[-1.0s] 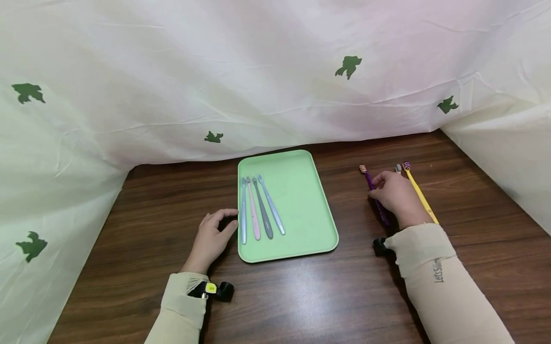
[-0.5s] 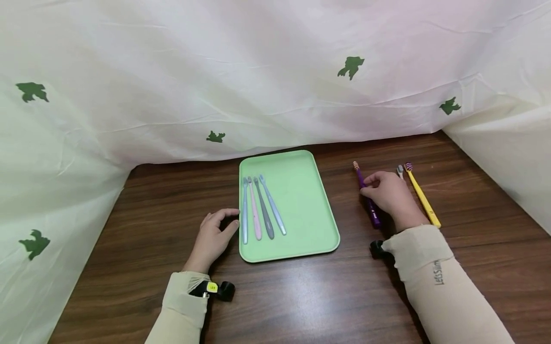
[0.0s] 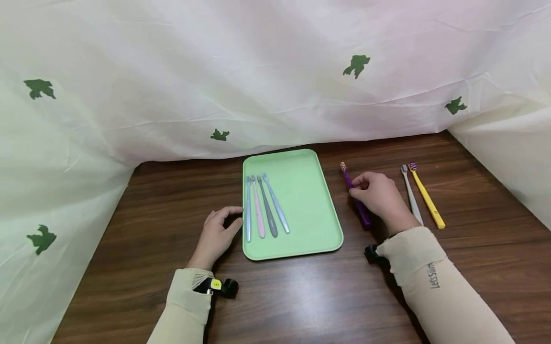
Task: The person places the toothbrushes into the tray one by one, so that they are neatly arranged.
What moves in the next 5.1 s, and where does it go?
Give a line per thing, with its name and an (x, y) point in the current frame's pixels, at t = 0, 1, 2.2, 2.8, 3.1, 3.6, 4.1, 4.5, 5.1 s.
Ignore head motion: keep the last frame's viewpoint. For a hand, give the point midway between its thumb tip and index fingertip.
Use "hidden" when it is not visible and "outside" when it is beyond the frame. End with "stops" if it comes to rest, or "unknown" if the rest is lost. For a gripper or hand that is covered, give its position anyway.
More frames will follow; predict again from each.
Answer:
purple toothbrush: (355, 196) (341, 195) (314, 197) (295, 199) (289, 198) stops
right hand: (358, 189) (343, 190) (315, 194) (295, 197) (288, 195) (286, 198) (286, 199) (289, 199) (292, 198)

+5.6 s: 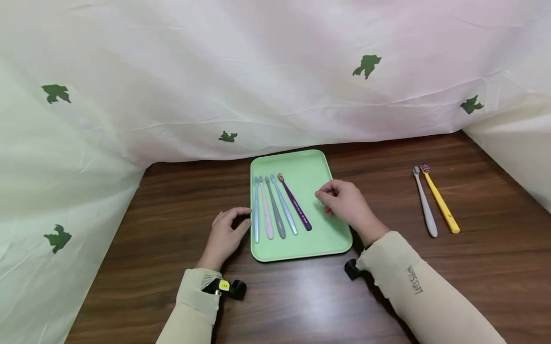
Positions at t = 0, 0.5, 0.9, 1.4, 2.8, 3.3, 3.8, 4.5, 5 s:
right hand: (321, 197) (341, 194) (344, 193) (353, 197) (350, 200) (356, 197) (363, 195) (383, 194) (399, 189)

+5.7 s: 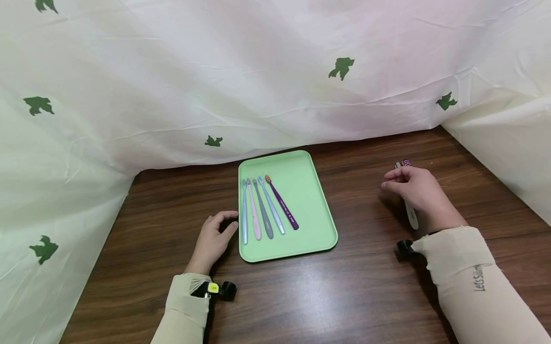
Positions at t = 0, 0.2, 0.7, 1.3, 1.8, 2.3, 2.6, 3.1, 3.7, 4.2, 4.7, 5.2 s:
light gray toothbrush: (406, 196) (406, 196) (406, 196) (395, 196) (394, 197) (393, 196) (391, 197) (389, 199) (377, 198) (372, 197) (360, 196) (335, 197)
right hand: (390, 182) (388, 183) (387, 184) (378, 185) (387, 184) (389, 188) (391, 191) (388, 194) (376, 194) (372, 192) (358, 190) (335, 192)

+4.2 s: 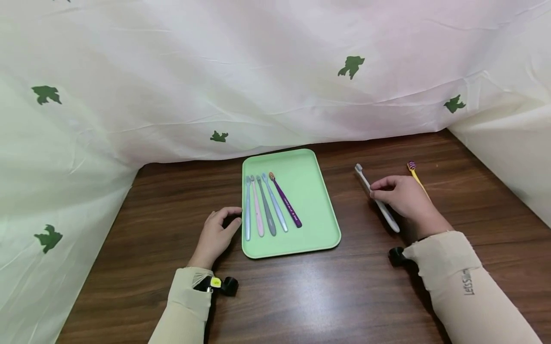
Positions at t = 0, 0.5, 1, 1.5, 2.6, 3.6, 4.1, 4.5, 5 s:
light gray toothbrush: (377, 198) (365, 196) (340, 197) (324, 197) (299, 192) (297, 196) stops
right hand: (377, 193) (363, 191) (340, 192) (323, 191) (298, 188) (296, 192) (295, 191) (293, 190) (298, 192)

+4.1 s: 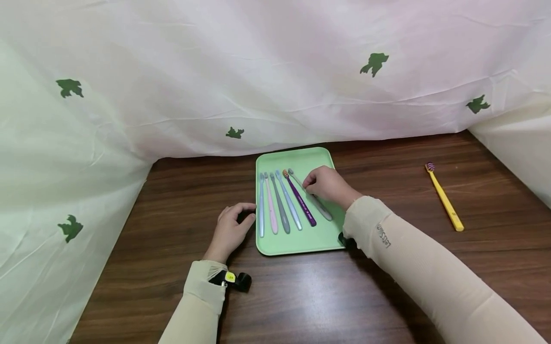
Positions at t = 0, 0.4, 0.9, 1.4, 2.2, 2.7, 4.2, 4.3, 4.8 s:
right hand: (310, 190) (308, 188) (314, 191) (327, 196) (349, 194) (359, 193) (381, 184) (384, 183) (404, 177)

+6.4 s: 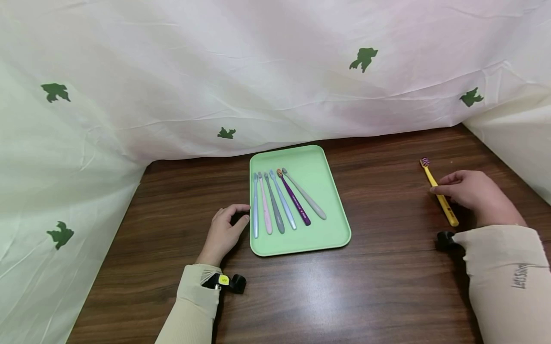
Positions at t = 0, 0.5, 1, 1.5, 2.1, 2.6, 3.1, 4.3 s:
yellow toothbrush: (439, 192) (440, 193) (427, 186) (412, 184) (393, 182) (374, 181) (357, 187) (321, 188)
right hand: (448, 187) (450, 192) (435, 187) (418, 182) (398, 182) (379, 182) (361, 188) (326, 190)

